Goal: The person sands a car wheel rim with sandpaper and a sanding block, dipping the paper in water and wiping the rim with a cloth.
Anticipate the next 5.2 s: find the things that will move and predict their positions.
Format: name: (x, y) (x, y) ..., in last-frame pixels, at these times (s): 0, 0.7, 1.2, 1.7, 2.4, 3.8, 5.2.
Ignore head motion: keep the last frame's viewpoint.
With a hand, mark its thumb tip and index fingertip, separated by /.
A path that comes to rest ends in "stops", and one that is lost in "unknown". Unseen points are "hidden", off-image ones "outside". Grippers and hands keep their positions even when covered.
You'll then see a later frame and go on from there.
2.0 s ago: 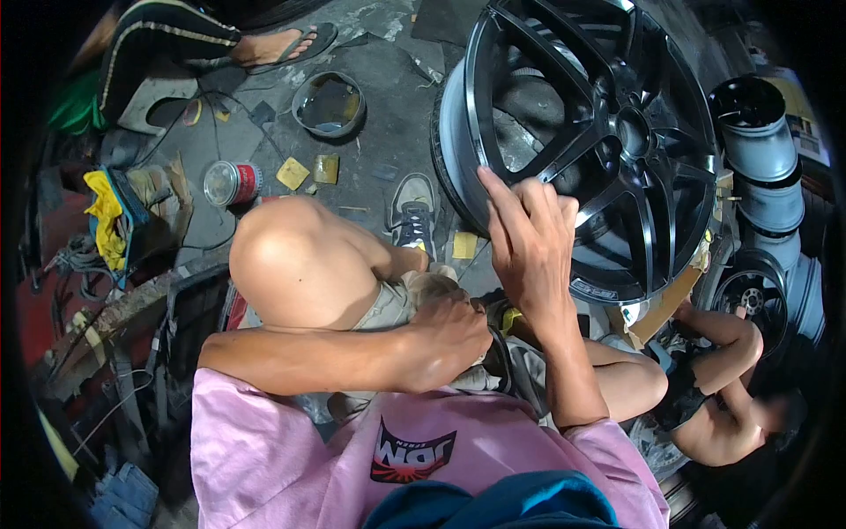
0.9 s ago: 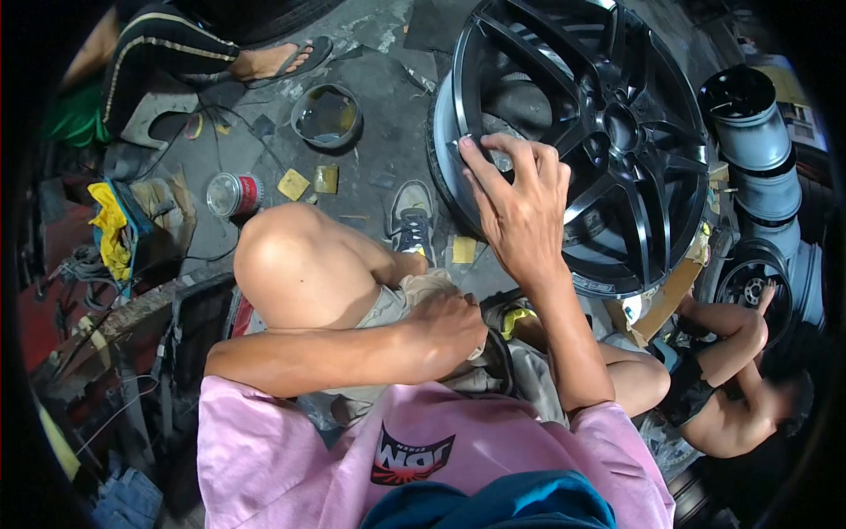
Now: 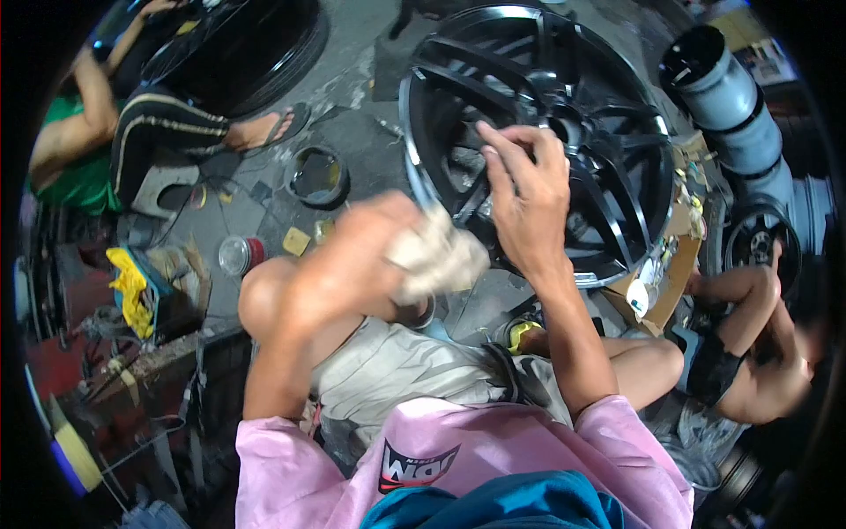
beige cloth: (436, 254) (492, 240) (652, 291) (487, 235) (425, 18) (546, 265) (527, 271)
small black and yellow sanding block: hidden (651, 279) (665, 310) (659, 307) (661, 300) (658, 315) (622, 289)
left hand: (419, 248)/(417, 233) (477, 289)/(496, 256) (634, 291)/(655, 278) (459, 259)/(489, 238) (438, 19)/(414, 2) (559, 277)/(540, 255) (561, 299)/(547, 261)
right hand: (487, 160)/(485, 133) (657, 287)/(659, 273) (664, 303)/(670, 298) (661, 304)/(662, 297) (660, 296)/(667, 290) (661, 313)/(662, 304) (611, 310)/(626, 286)

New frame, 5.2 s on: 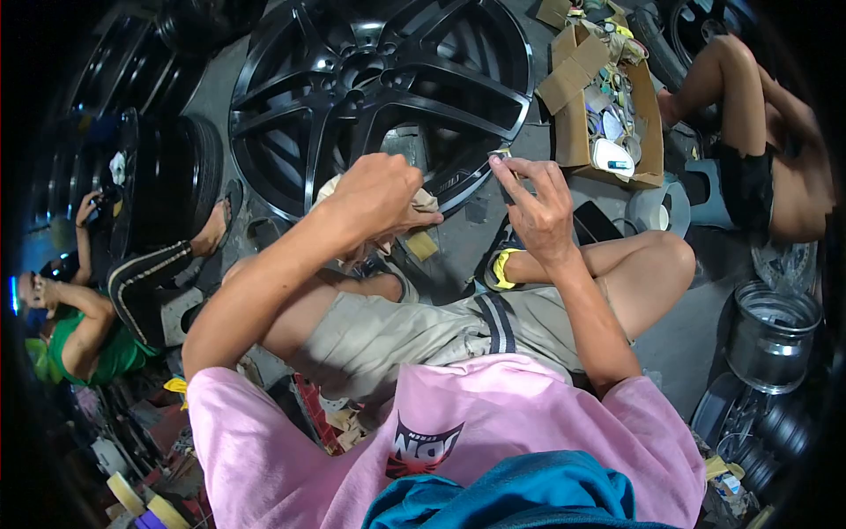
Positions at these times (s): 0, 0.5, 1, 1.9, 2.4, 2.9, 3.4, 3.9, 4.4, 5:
beige cloth: (383, 218) (368, 200) (379, 187) (369, 200) (377, 192) (378, 190) (372, 200) stops
small black and yellow sanding block: (505, 164) (503, 205) (541, 192) (518, 163) (543, 170) (536, 179) (515, 178) hidden hidden hidden
left hand: (437, 220)/(406, 195) (451, 209)/(477, 153) (458, 195)/(498, 147) (441, 214)/(480, 162) (464, 196)/(494, 147) (458, 192)/(495, 148) (450, 213)/(477, 163) (448, 214)/(475, 164) (444, 217)/(472, 165) (441, 215)/(468, 167)
right hand: (518, 192)/(495, 159) (510, 225)/(492, 196) (537, 194)/(534, 173) (526, 186)/(509, 150) (533, 169)/(549, 168) (522, 175)/(534, 167) (506, 179)/(498, 152) (508, 174)/(500, 150) (502, 174)/(499, 154) (495, 180)/(491, 157)

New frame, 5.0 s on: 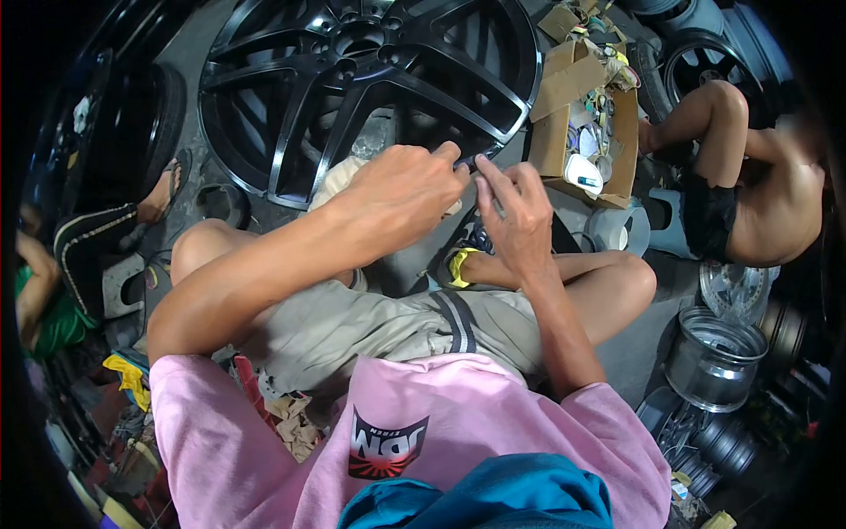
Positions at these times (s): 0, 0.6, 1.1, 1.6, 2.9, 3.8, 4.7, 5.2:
beige cloth: (344, 183) (371, 210) (374, 214) (376, 213) (277, 129) (239, 159) (219, 175) (219, 162)
left hand: (421, 209)/(459, 164) (407, 214)/(430, 182) (403, 212)/(423, 183) (405, 213)/(426, 184) (287, 36)/(294, 29) (245, 58)/(240, 59) (233, 70)/(229, 70) (229, 59)/(227, 57)
right hand: (483, 182)/(485, 158) (475, 193)/(474, 165) (451, 206)/(449, 178) (478, 187)/(477, 159) (477, 204)/(457, 174) (410, 210)/(399, 195) (414, 181)/(411, 172) (350, 219)/(335, 201)

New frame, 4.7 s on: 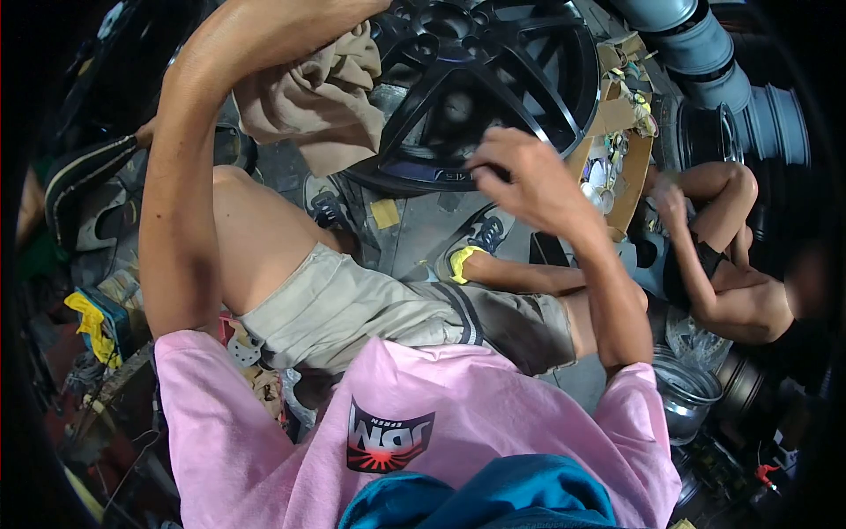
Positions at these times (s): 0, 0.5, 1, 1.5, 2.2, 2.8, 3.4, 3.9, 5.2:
beige cloth: (315, 98) (317, 84) (319, 80) (449, 136) (405, 143) (538, 170) (573, 145) (370, 142) (475, 159)
small black and yellow sanding block: hidden hidden hidden hidden hidden hidden hidden (625, 198) (615, 218)
left hand: outside outside outside (450, 195)/(469, 154) (386, 171)/(400, 124) (499, 195)/(553, 186) (556, 166)/(597, 155) (316, 185)/(355, 155) (491, 189)/(475, 162)
right hand: (483, 174)/(480, 164) (412, 192)/(400, 170) (422, 200)/(412, 178) (459, 201)/(465, 185) (455, 234)/(454, 206) (626, 220)/(635, 213) (624, 209)/(625, 204) (625, 203)/(622, 196) (620, 210)/(611, 206)

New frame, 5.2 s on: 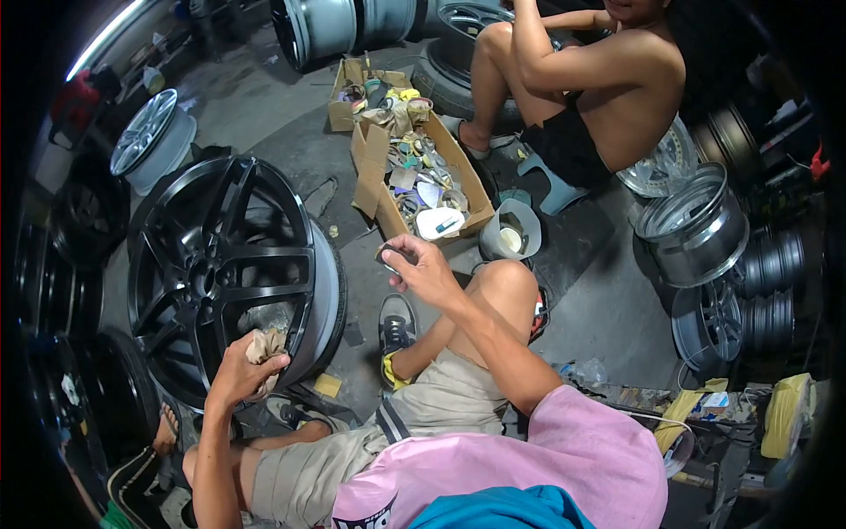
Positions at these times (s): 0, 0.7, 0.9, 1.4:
beige cloth: (266, 354) (273, 323) (267, 343) (258, 280)
small black and yellow sanding block: (394, 258) (350, 300) (322, 321) (317, 326)
left hand: (288, 360)/(274, 351) (302, 317)/(284, 318) (293, 357)/(273, 335) (275, 261)/(256, 252)
right hand: (384, 252)/(383, 253) (334, 302)/(341, 297) (305, 320)/(317, 318) (300, 320)/(314, 321)

